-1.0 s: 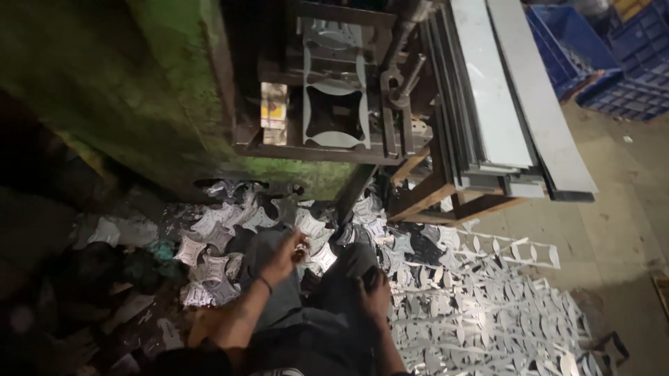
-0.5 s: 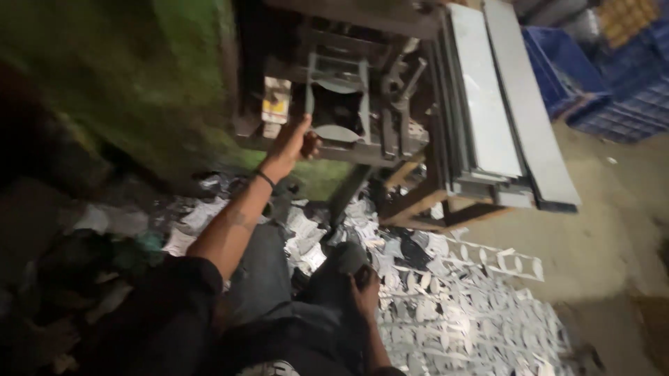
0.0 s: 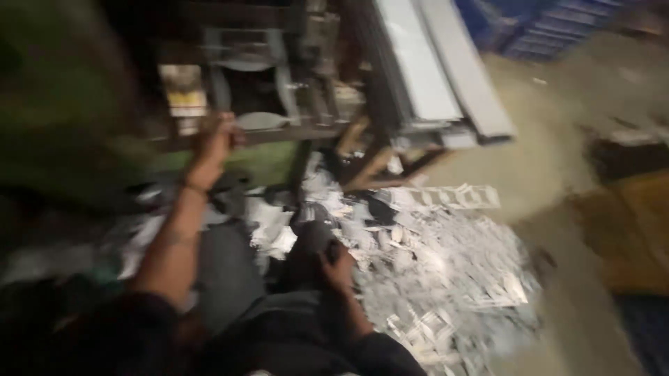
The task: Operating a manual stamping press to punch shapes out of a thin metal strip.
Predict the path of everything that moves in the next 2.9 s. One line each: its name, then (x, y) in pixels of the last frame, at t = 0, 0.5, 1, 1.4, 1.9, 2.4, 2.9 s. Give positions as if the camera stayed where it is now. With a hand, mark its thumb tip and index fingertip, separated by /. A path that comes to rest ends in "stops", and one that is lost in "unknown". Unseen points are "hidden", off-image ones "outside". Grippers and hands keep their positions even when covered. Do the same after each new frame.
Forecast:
punched thin metal strip: (249, 67) (273, 45) (292, 101) (284, 106) (279, 106) (300, 105) (309, 168)
left hand: (225, 112)/(231, 121) (242, 90)/(247, 109) (260, 153)/(264, 171) (256, 162)/(260, 177) (250, 158)/(257, 173) (267, 159)/(277, 180) (274, 233)/(282, 244)
right hand: (318, 251)/(332, 239) (329, 246)/(341, 237) (327, 239)/(340, 233) (327, 243)/(339, 236) (330, 242)/(342, 235) (332, 243)/(344, 237) (339, 245)/(346, 247)

